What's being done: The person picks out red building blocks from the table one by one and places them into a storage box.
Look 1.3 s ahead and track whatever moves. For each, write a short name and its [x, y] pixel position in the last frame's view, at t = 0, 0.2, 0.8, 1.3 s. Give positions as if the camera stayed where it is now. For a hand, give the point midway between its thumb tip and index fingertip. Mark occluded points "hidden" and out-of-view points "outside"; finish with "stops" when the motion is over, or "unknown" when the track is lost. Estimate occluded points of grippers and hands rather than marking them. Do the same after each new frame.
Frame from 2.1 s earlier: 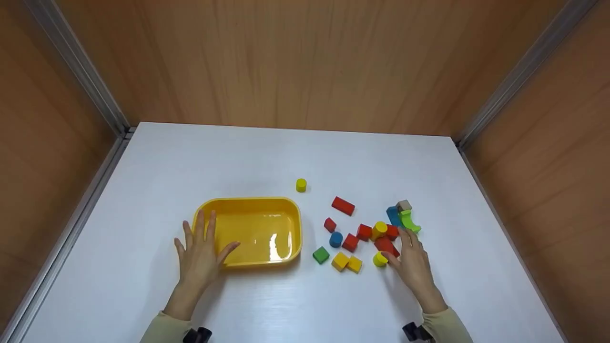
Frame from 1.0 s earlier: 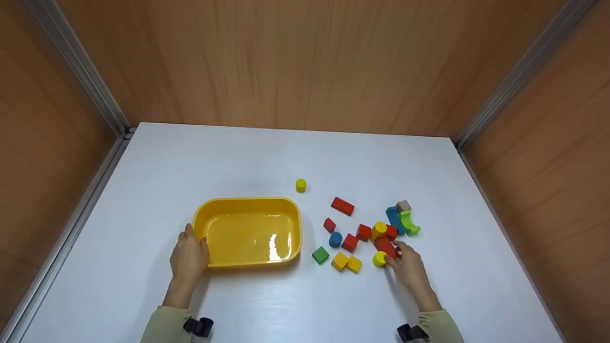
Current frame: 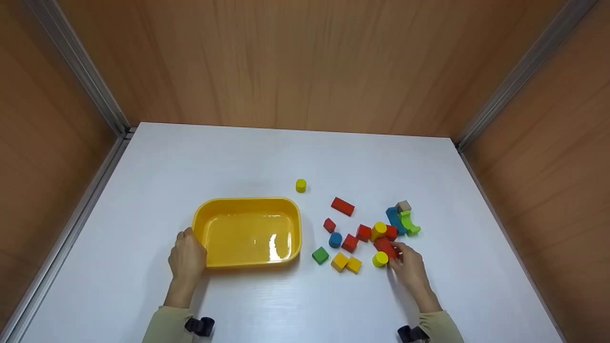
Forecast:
long red block: [386, 248] [387, 247] [386, 245] [368, 239]
right hand: [386, 252] [387, 251] [386, 249] [368, 244]

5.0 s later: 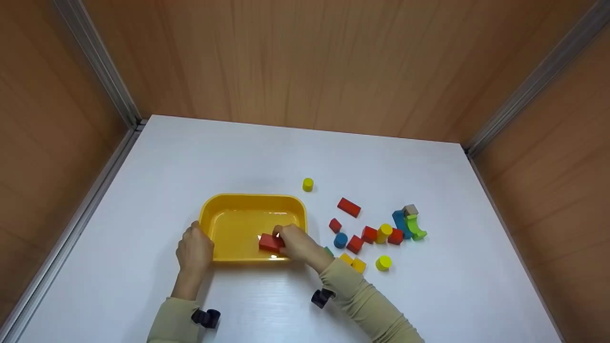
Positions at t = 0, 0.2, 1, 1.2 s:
right hand: [271, 244] [270, 244] [285, 229] [292, 225]

